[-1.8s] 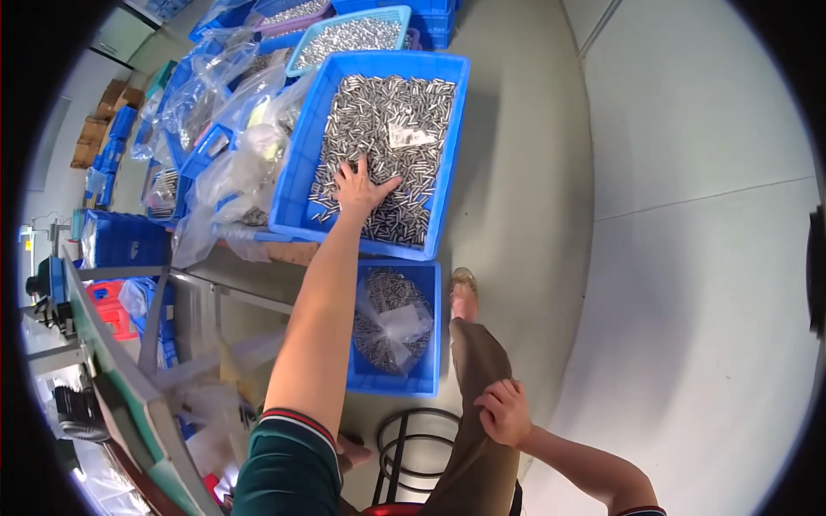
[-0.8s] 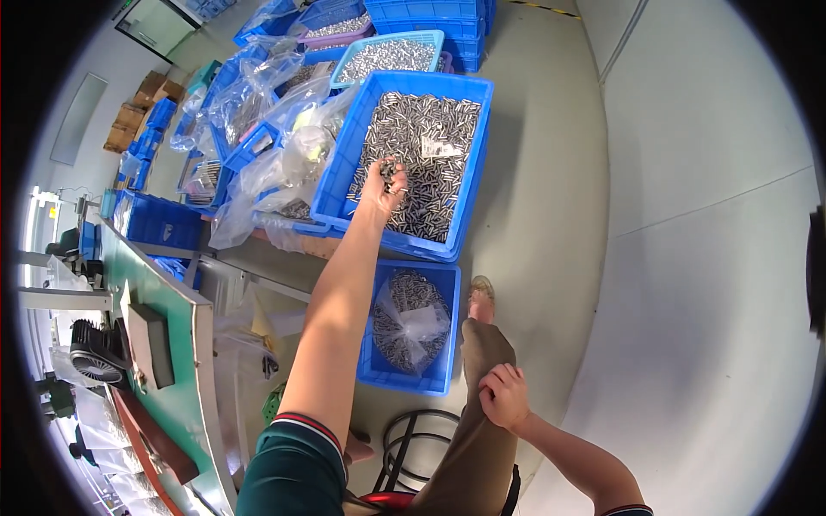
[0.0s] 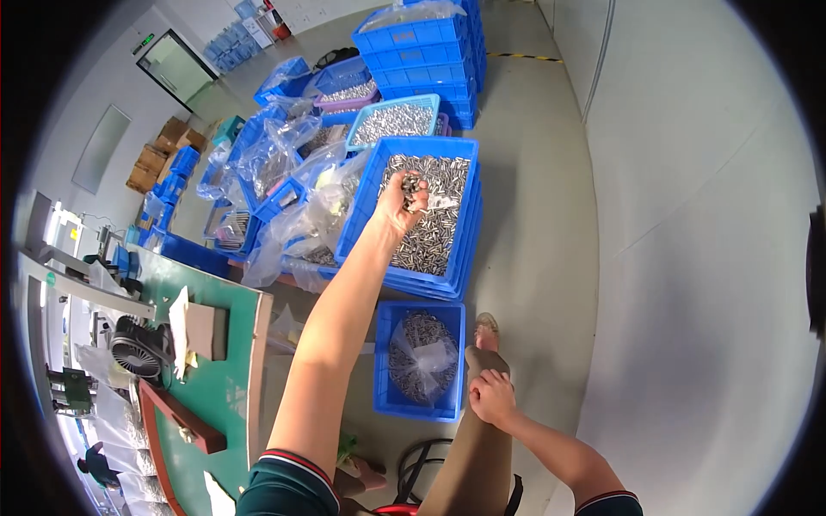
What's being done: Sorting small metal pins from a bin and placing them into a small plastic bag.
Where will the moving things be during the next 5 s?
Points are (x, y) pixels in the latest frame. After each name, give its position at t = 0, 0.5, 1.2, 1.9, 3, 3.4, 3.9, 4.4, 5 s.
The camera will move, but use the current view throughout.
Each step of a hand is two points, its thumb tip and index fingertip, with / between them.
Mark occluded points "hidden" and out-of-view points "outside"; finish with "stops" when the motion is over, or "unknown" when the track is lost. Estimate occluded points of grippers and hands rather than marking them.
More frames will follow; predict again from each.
handful of small metal pins: (412, 188) (243, 176) (175, 502) (196, 504) (207, 514) outside outside outside outside
stained white cloth: (219, 495) (219, 495) (219, 495) (230, 512) outside stops
flat metal scraper with taped handle: (181, 430) (181, 430) (181, 430) (181, 430) (209, 481) (191, 468) (178, 464) (184, 451) (197, 480)
left hand: (403, 170)/(411, 175) (232, 127)/(241, 136) (159, 492)/(166, 492) (195, 497)/(196, 497) (206, 507)/(204, 506) (204, 511)/(203, 513) outside (183, 514)/(175, 511) (181, 463)/(176, 448)
right hand: (472, 391)/(473, 392) (460, 387)/(461, 388) (401, 458)/(390, 460) outside (203, 488)/(203, 476) (199, 487)/(206, 487) (183, 481)/(188, 475) (183, 455)/(177, 444) (198, 496)/(200, 490)

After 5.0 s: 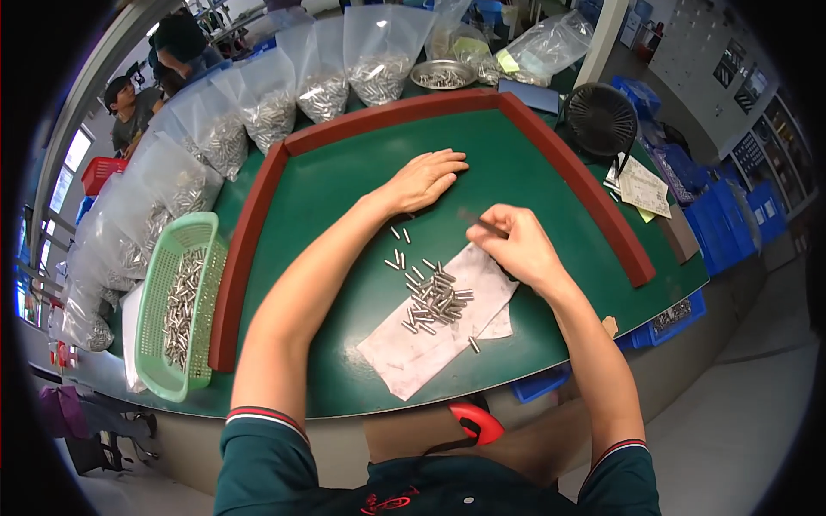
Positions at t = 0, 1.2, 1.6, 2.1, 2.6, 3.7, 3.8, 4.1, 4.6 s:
handful of small metal pins: (436, 299) (436, 299) (436, 299) (435, 283) stops
stained white cloth: (436, 324) (436, 324) (436, 324) (455, 310) (452, 303) stops
flat metal scraper with taped handle: (490, 228) (508, 244) (480, 256) (423, 225) (471, 190) (461, 200) stops
left hand: (450, 180)/(460, 166) (364, 232)/(360, 204) (400, 264)/(418, 247) (379, 315)/(371, 266) (403, 267)/(398, 248) (391, 274)/(379, 234) (394, 268)/(382, 237) (394, 261)/(387, 249) (393, 260)/(383, 259)
right hand: (469, 237)/(475, 236) (493, 241)/(498, 243) (488, 253)/(482, 244) (425, 232)/(422, 222) (462, 194)/(461, 192) (456, 205)/(453, 201) stops

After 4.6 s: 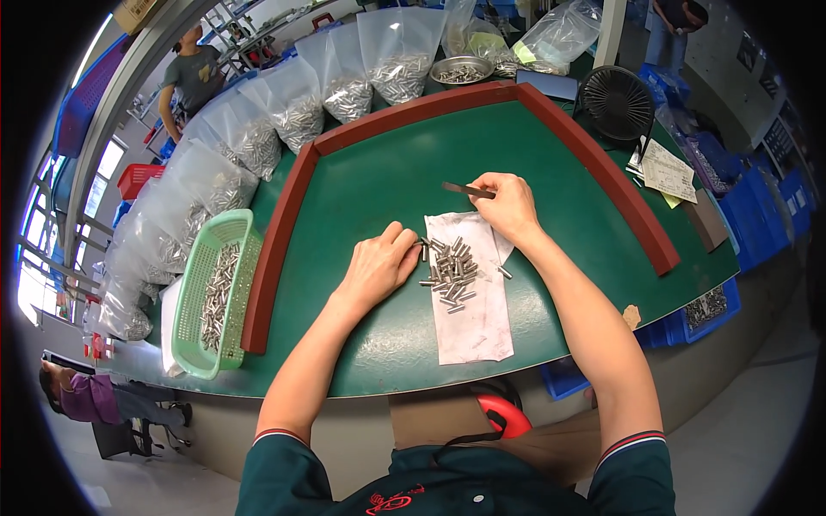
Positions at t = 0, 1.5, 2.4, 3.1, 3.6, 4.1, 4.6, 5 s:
flat metal scraper with taped handle: (474, 192) (483, 186) (484, 186) (493, 188) (494, 190) (493, 190) (492, 192) (463, 174)
small metal pin: hidden hidden (417, 251) (394, 229) (375, 217) (375, 217) (371, 216) (424, 218)
left hand: (413, 249)/(403, 249) (394, 270)/(399, 236) (406, 256)/(404, 249) (388, 229)/(389, 220) (365, 218)/(374, 216) (367, 220)/(370, 216) (363, 216)/(374, 217) (417, 227)/(418, 224)
right hand: (470, 194)/(469, 193) (475, 190)/(477, 190) (476, 192)/(474, 189) (480, 193)/(480, 192) (479, 190)/(482, 194) (480, 193)/(480, 192) (480, 195)/(479, 194) (472, 177)/(478, 178)

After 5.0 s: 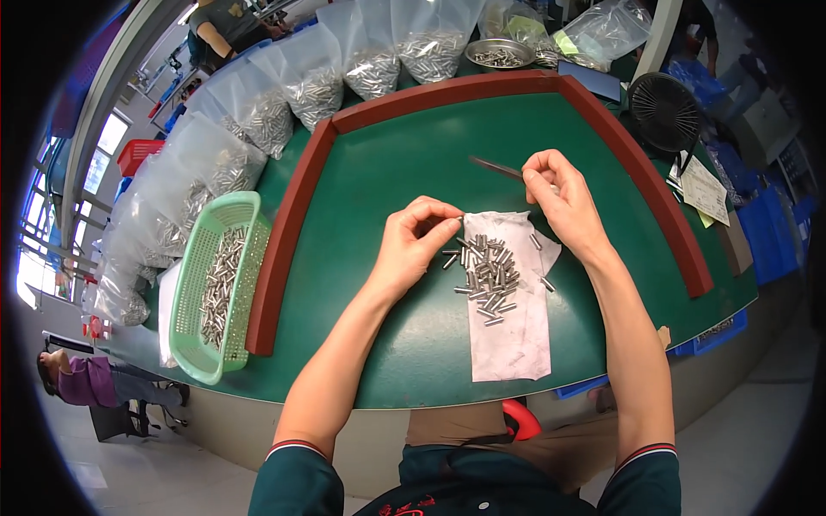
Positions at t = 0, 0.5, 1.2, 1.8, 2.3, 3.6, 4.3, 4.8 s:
flat metal scraper with taped handle: (508, 172) (503, 207) (497, 216) stops
small metal pin: (461, 217) (467, 228) (465, 230) (465, 230) (465, 231) (452, 210) (438, 229) (439, 206)
right hand: (520, 176)/(524, 178) (499, 170)/(506, 187) (521, 128)/(520, 182) (522, 132)/(522, 188) (515, 134)/(520, 187) (508, 146)/(521, 189) (521, 144)/(533, 185) (524, 145)/(534, 184)

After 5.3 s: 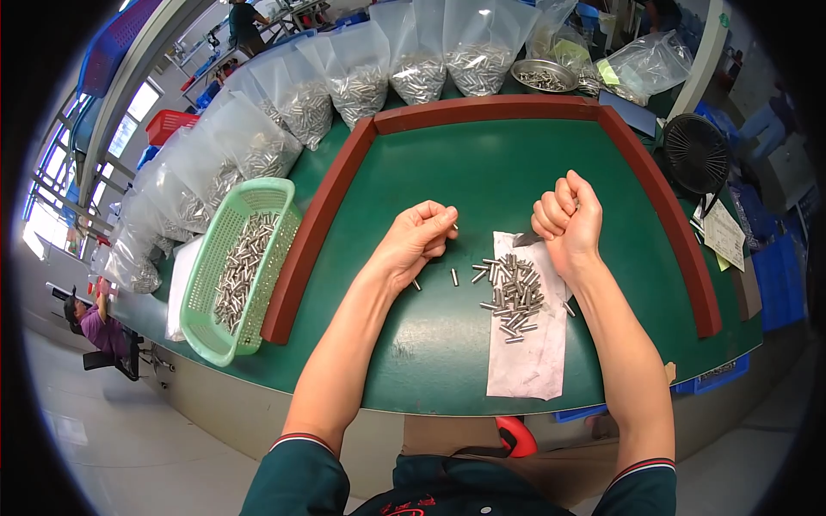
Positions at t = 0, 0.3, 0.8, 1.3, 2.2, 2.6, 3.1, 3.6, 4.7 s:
small metal pin: (454, 226) (452, 215) (454, 218) (507, 246) (499, 246) (500, 246) (499, 244) (497, 242) hidden
left hand: (449, 211)/(446, 217) (440, 211)/(439, 215) (443, 213)/(456, 218) (499, 244)/(494, 238) (490, 244)/(487, 240) (491, 245)/(488, 241) (490, 245)/(488, 239) (488, 243)/(484, 238) (385, 274)/(358, 287)

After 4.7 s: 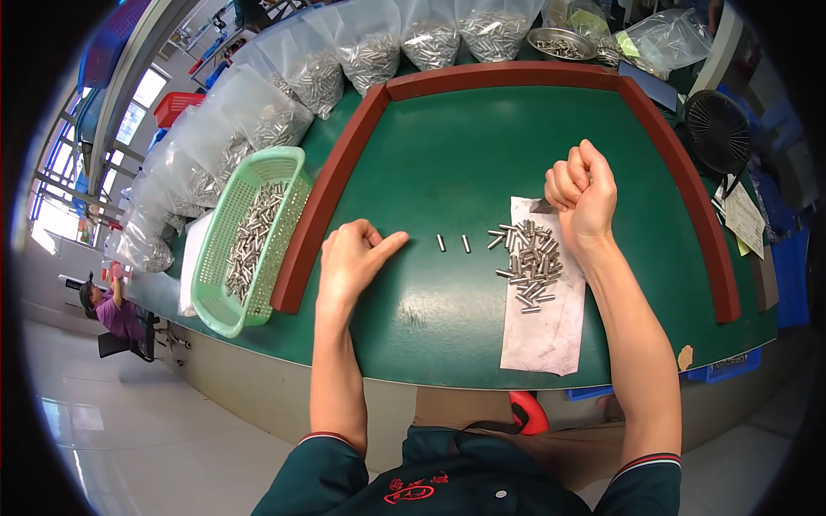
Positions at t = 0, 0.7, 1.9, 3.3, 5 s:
small metal pin: hidden (401, 233) (416, 223) hidden hidden
left hand: (400, 240)/(372, 253) (396, 241)/(385, 231) (408, 195)/(427, 207) (429, 210)/(439, 224) (515, 215)/(509, 207)

